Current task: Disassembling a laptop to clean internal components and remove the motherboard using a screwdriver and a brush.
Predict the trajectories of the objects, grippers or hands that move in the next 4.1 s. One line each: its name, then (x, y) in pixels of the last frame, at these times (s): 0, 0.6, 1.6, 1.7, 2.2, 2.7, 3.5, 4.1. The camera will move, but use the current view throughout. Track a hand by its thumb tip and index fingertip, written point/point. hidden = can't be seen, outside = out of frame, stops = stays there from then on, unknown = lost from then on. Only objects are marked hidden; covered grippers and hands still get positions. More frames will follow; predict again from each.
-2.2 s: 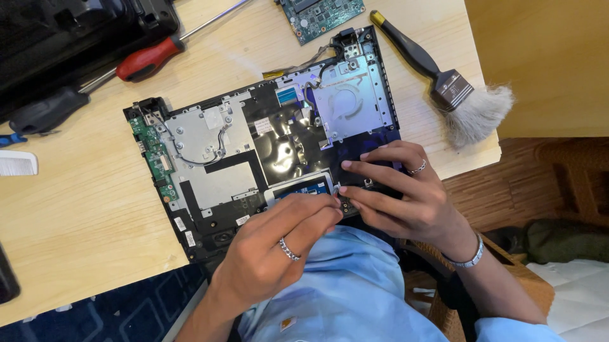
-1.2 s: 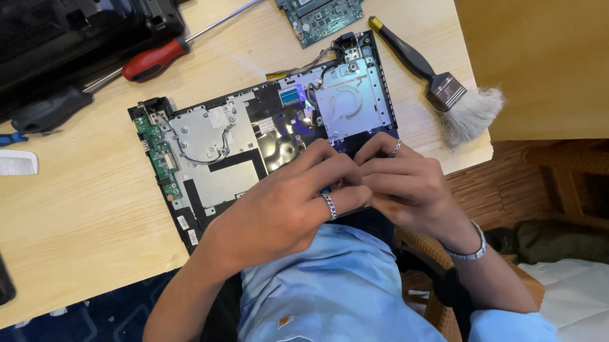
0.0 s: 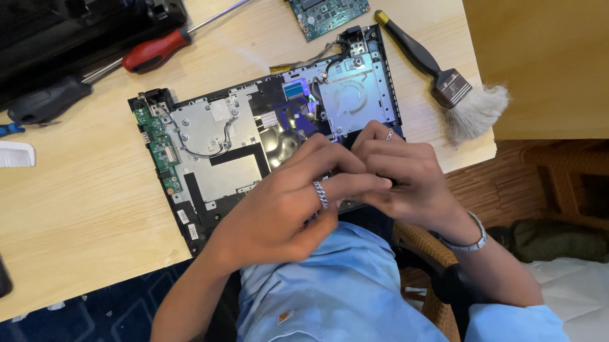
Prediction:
left hand: (339, 196)/(384, 183) (374, 214)/(378, 189) (337, 178)/(374, 182) (352, 185)/(372, 178) (364, 192)/(372, 195) (352, 188)/(366, 194) (358, 201)/(370, 186) (284, 226)/(273, 224)
right hand: (344, 190)/(373, 188) (353, 183)/(379, 187) (356, 179)/(368, 190) (357, 172)/(372, 185) (359, 183)/(365, 191) (353, 190)/(343, 191) (348, 188)/(360, 176) (342, 202)/(347, 190)

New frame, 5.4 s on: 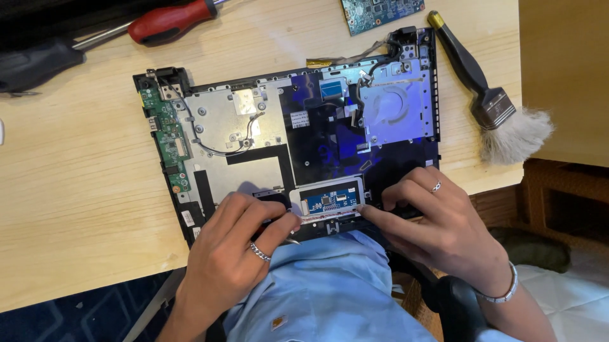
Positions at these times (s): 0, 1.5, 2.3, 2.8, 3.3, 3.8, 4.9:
small red precision screwdriver: (288, 239) (284, 248) (284, 253) (283, 255) (272, 237) (348, 236) (354, 233)
left hand: (293, 222)/(292, 214) (289, 220)/(292, 214) (291, 222)/(293, 217) (290, 226)/(293, 220) (322, 243)/(311, 218) (349, 207)/(354, 207) (353, 204)/(361, 196)
right hand: (374, 220)/(365, 208) (372, 213)/(369, 203) (360, 220)/(365, 198) (361, 219)/(375, 200) (375, 211)/(380, 202) (381, 213)/(383, 207) (385, 218)/(380, 203)

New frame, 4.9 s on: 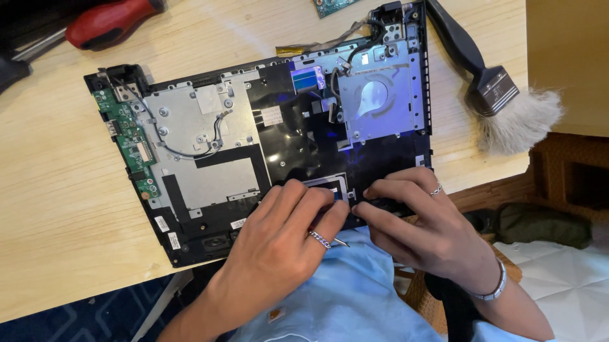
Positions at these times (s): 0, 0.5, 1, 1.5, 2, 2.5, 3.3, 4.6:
small red precision screwdriver: (333, 238) (315, 231) (315, 236) (315, 235) (330, 253) (324, 251) (313, 251) (306, 275)
left hand: (334, 207)/(341, 199) (329, 196)/(337, 210) (334, 205)/(336, 207) (332, 199)/(343, 205) (328, 217)/(334, 210) (322, 212)/(327, 210) (314, 202)/(325, 204) (313, 216)/(317, 219)
right hand: (369, 220)/(362, 205) (367, 224)/(365, 208) (367, 216)/(364, 206) (366, 230)/(361, 210) (368, 212)/(353, 206) (366, 230)/(348, 207) (360, 224)/(344, 209) (357, 232)/(340, 210)

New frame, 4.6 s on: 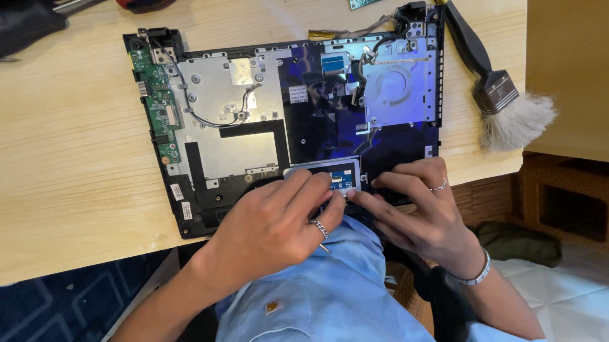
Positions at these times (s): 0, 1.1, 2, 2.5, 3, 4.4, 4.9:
small red precision screwdriver: (322, 246) (307, 241) (293, 235) (293, 244) (289, 248) (291, 237) (285, 240)
thin speaker wire with white plug: hidden (331, 198) (320, 197) (321, 197) (316, 198) stops
left hand: (332, 190)/(335, 193) (314, 192)/(321, 188) (289, 198)/(302, 190) (303, 194)/(310, 191) (304, 198)/(304, 193) (301, 187)/(302, 190) (298, 191)/(300, 194)
right hand: (368, 212)/(353, 191) (384, 186)/(339, 195) (381, 187)/(333, 192) (382, 189)/(329, 189) (380, 187)/(319, 193) (370, 188)/(322, 194) (351, 205)/(321, 194)

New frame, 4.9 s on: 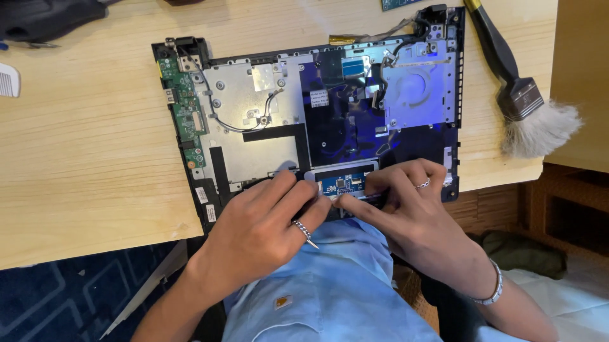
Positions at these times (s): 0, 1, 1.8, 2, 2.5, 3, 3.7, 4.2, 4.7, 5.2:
small red precision screwdriver: (308, 241) (300, 246) (301, 243) (296, 243) (301, 240) (297, 244) (299, 237) (295, 241) (291, 235) (288, 235)
thin speaker wire with white plug: (335, 199) (327, 202) (324, 201) (324, 202) (325, 199) (321, 201) (321, 200) (318, 201) (313, 202) (312, 202)
left hand: (321, 193)/(322, 196) (306, 206)/(318, 201) (320, 201)/(320, 198) (301, 209)/(311, 201) (318, 200)/(313, 195) (307, 217)/(311, 200) (313, 207)/(309, 195) (310, 199)/(307, 196) (291, 203)/(302, 197) (298, 202)/(299, 200)
right hand: (370, 207)/(342, 196) (386, 200)/(334, 198) (366, 204)/(332, 196) (362, 208)/(335, 196) (383, 199)/(331, 195) (387, 197)/(333, 199) (372, 200)/(333, 199) (379, 197)/(326, 201) (371, 197)/(325, 196) (364, 201)/(322, 196)

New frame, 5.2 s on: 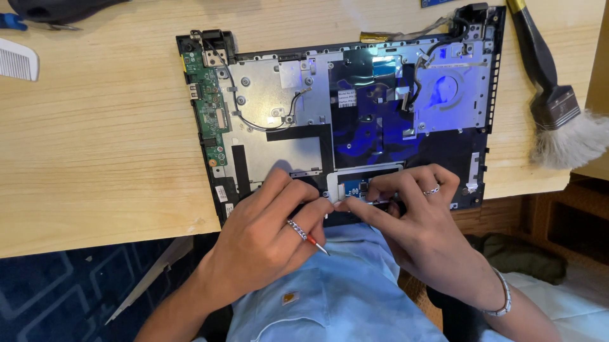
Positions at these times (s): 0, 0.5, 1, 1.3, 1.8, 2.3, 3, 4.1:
right hand: (385, 205)/(343, 199) (397, 205)/(342, 200) (395, 201)/(346, 203) (402, 201)/(343, 202) (394, 216)/(337, 198) (359, 207)/(342, 196) stops

